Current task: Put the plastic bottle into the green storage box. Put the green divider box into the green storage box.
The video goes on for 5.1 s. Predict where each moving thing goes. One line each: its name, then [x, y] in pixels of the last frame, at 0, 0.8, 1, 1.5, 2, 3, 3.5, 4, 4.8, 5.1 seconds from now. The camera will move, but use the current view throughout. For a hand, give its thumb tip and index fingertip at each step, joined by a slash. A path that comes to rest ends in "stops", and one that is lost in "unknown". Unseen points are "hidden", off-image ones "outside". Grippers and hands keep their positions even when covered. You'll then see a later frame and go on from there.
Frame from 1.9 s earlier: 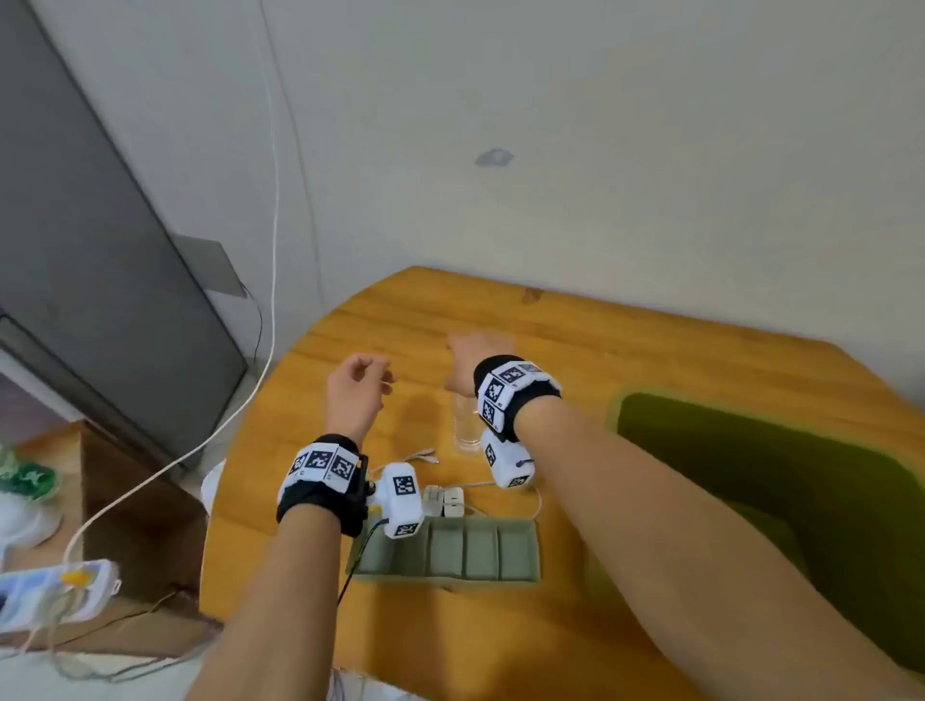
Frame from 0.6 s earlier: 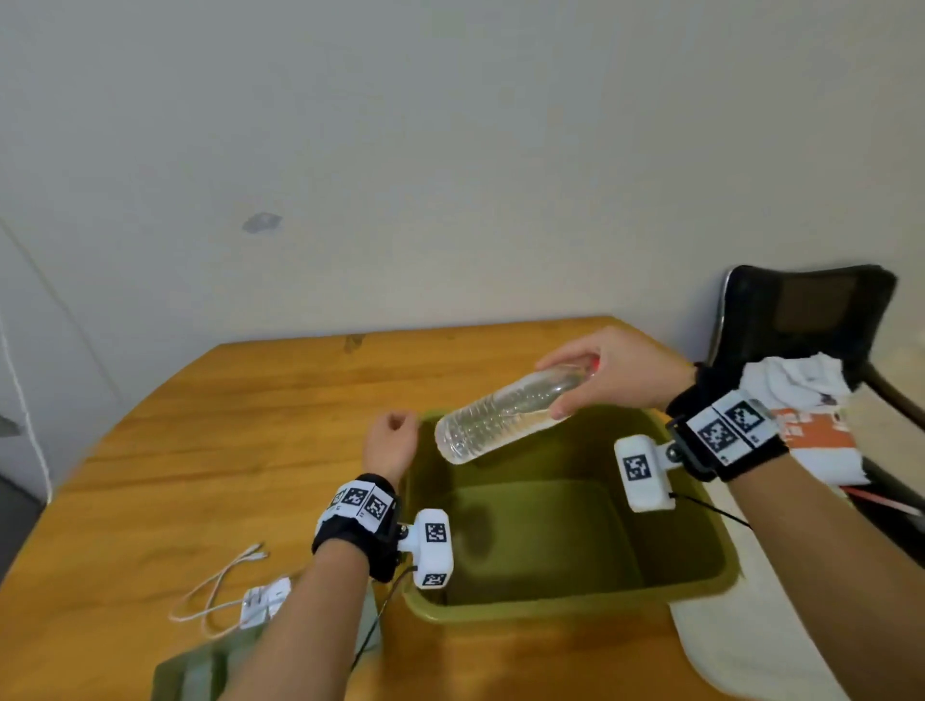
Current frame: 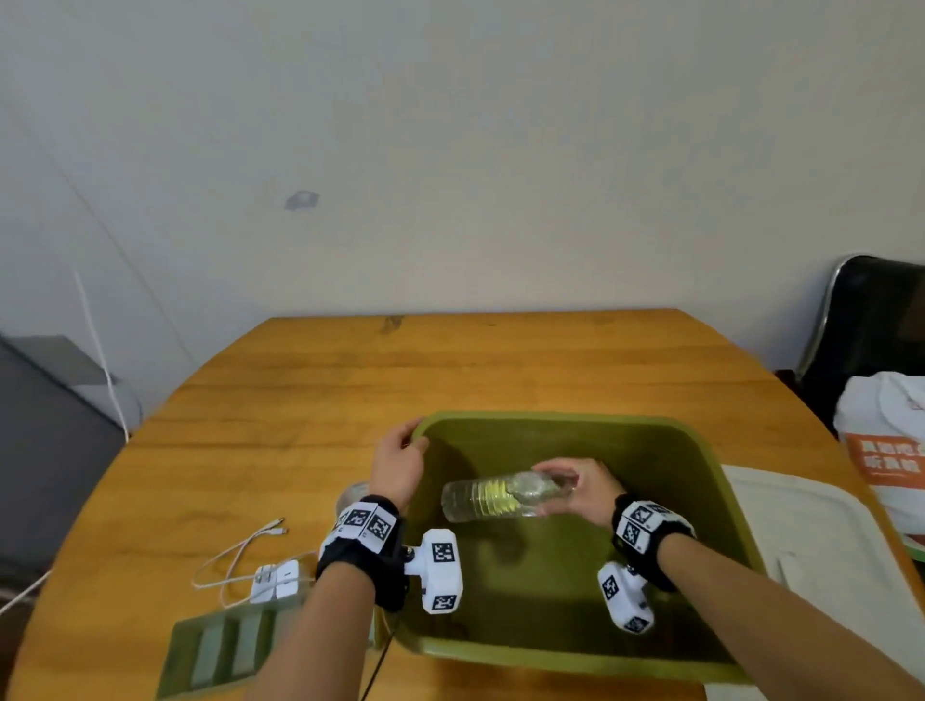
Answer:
green divider box: [249, 642] [249, 642] [249, 642] [249, 642] [235, 663] [147, 506] [508, 524] [512, 572] [536, 579] [536, 579]
left hand: [423, 438]/[425, 418] [418, 440]/[424, 425] [354, 430]/[362, 420] [101, 539]/[112, 518] [110, 570]/[121, 559] [57, 436]/[129, 454] [407, 493]/[401, 491] [406, 501]/[402, 492] [269, 525]/[271, 527] [258, 594]/[257, 536]
right hand: [539, 523]/[530, 477] [498, 460]/[532, 475] [425, 398]/[460, 425] [205, 632]/[220, 576] outside/[204, 619] [83, 555]/[90, 440] [461, 570]/[461, 474] [473, 602]/[453, 509] [329, 460]/[342, 452] [268, 573]/[271, 527]

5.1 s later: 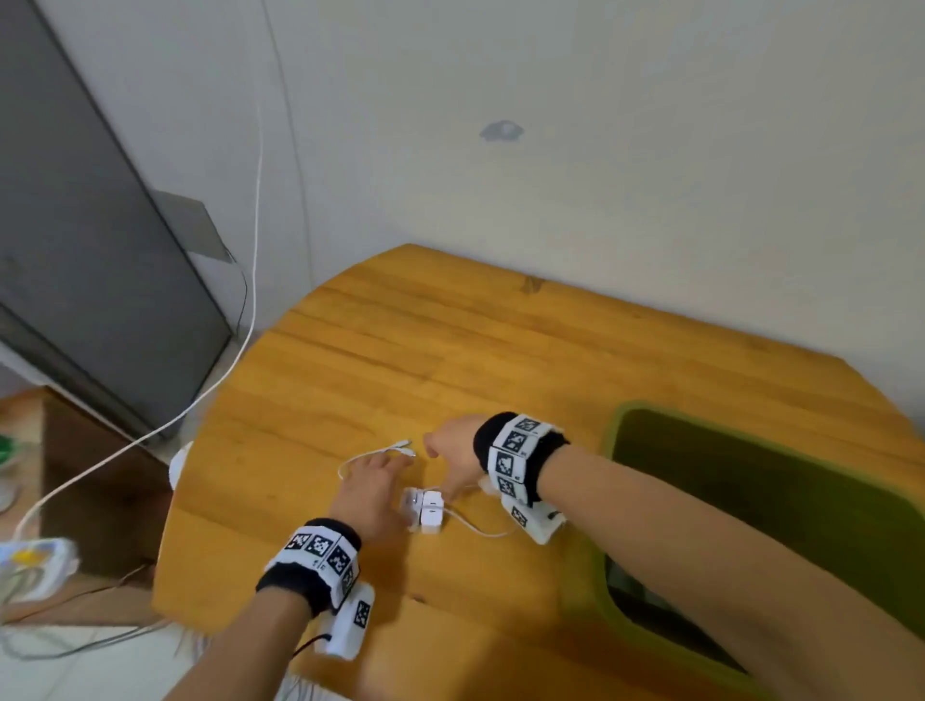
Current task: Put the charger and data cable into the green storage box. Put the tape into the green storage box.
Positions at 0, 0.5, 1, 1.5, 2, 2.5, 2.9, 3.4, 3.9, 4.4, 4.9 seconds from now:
white charger and data cable: [423, 507] [413, 506] [427, 442] [776, 409] [789, 548] [697, 555] [663, 565] [656, 572] stops
roll of tape: [502, 466] [502, 466] [502, 466] [502, 466] [502, 466] [502, 466] [502, 466] [502, 466] [502, 466] [479, 477] [498, 406]
left hand: [413, 515]/[411, 459] [409, 523]/[410, 485] [416, 486]/[413, 440] [800, 457]/[736, 402] [816, 589]/[781, 538] [710, 581]/[693, 547] [668, 575]/[658, 543] [714, 548]/[703, 512] [477, 374]/[477, 380] [460, 446]/[460, 455] [471, 373]/[489, 382]
right hand: [441, 502]/[437, 456] [424, 526]/[432, 507] [417, 477]/[444, 448] [792, 456]/[800, 429] [819, 594]/[810, 569] [725, 609]/[734, 586] [699, 606]/[718, 585] [735, 575]/[709, 519] [575, 411]/[576, 400] [483, 483]/[481, 449] [489, 423]/[499, 379]

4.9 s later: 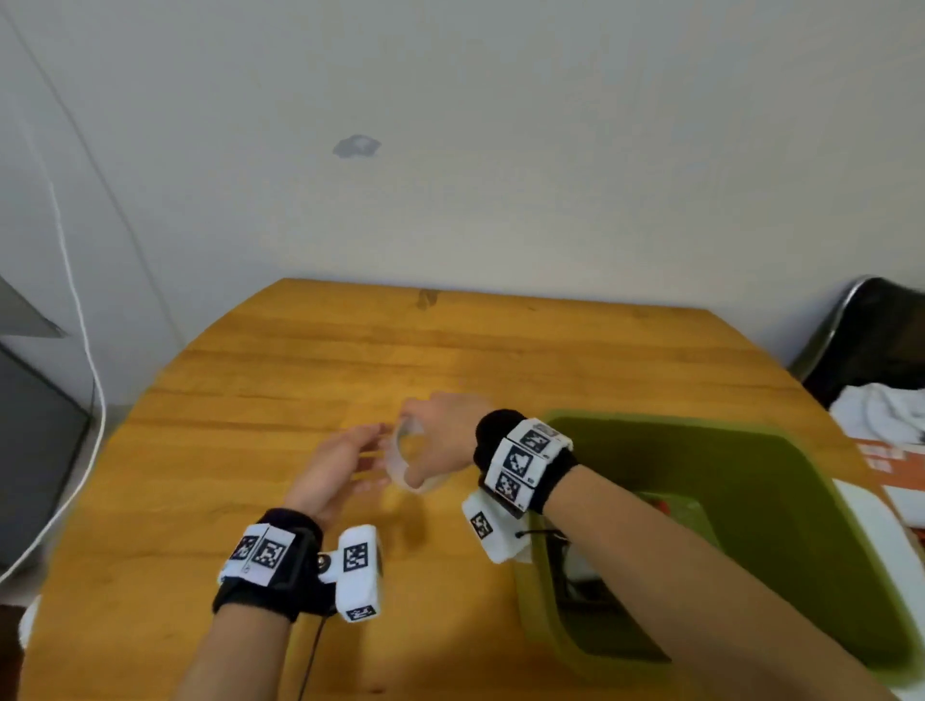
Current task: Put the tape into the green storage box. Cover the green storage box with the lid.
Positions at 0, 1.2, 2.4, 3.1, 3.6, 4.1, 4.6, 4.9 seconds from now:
roll of tape: [413, 454] hidden [660, 514] [660, 514] [660, 514] hidden hidden hidden
white storage box lid: [889, 556] [889, 556] [889, 556] [909, 623] outside [821, 497] [709, 549] [713, 555]
left hand: [375, 429]/[397, 433] [540, 430]/[554, 412] [779, 449]/[746, 422] [833, 471]/[797, 461] [848, 431]/[848, 434] [571, 406]/[586, 416] [525, 463]/[520, 461] [527, 475]/[520, 466]
right hand: [406, 484]/[407, 426] [706, 530]/[689, 497] [877, 533]/[889, 548] [856, 564]/[870, 580] outside [785, 497]/[775, 459] [695, 535]/[672, 504] [702, 542]/[675, 512]

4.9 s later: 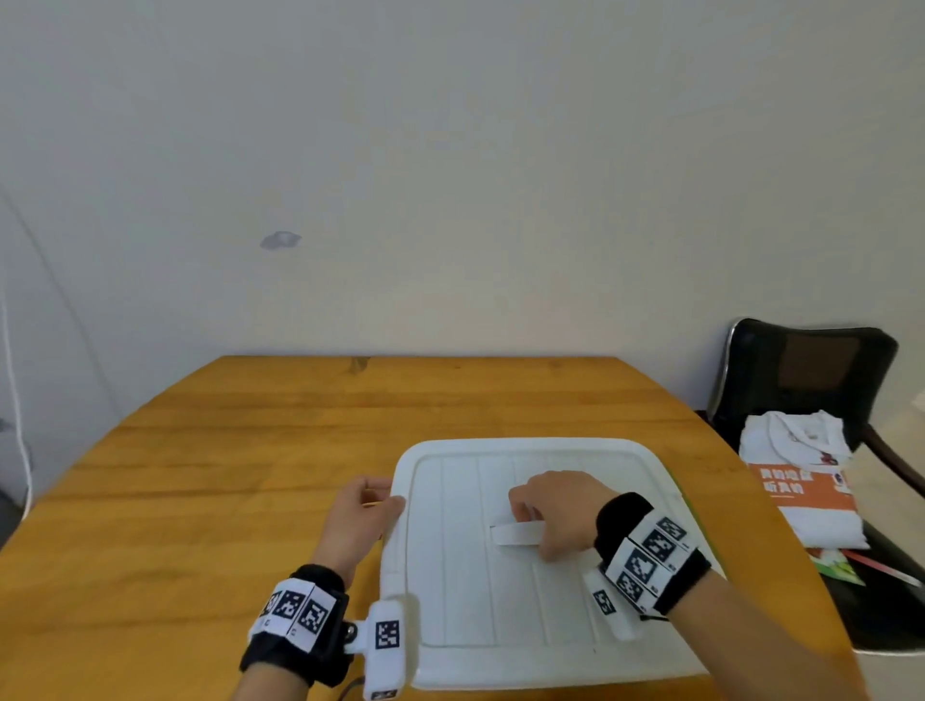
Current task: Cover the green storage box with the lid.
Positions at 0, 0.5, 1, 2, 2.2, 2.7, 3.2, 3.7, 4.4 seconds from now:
white storage box lid: [542, 551] [541, 549] [547, 549] [564, 545] [560, 545] stops
left hand: [398, 501]/[396, 495] [419, 480]/[409, 473] [424, 493]/[416, 494] [436, 523]/[430, 518] [437, 523]/[433, 518] [436, 521]/[406, 549] [433, 519]/[411, 537] [436, 518]/[413, 544] [415, 546]/[418, 501]
right hand: [550, 547]/[530, 523] [556, 547]/[531, 528] [562, 545]/[535, 527] [630, 476]/[623, 453] [650, 487]/[652, 454] [668, 520]/[700, 523] [664, 518]/[695, 509] [663, 519]/[684, 504] [615, 546]/[612, 506]

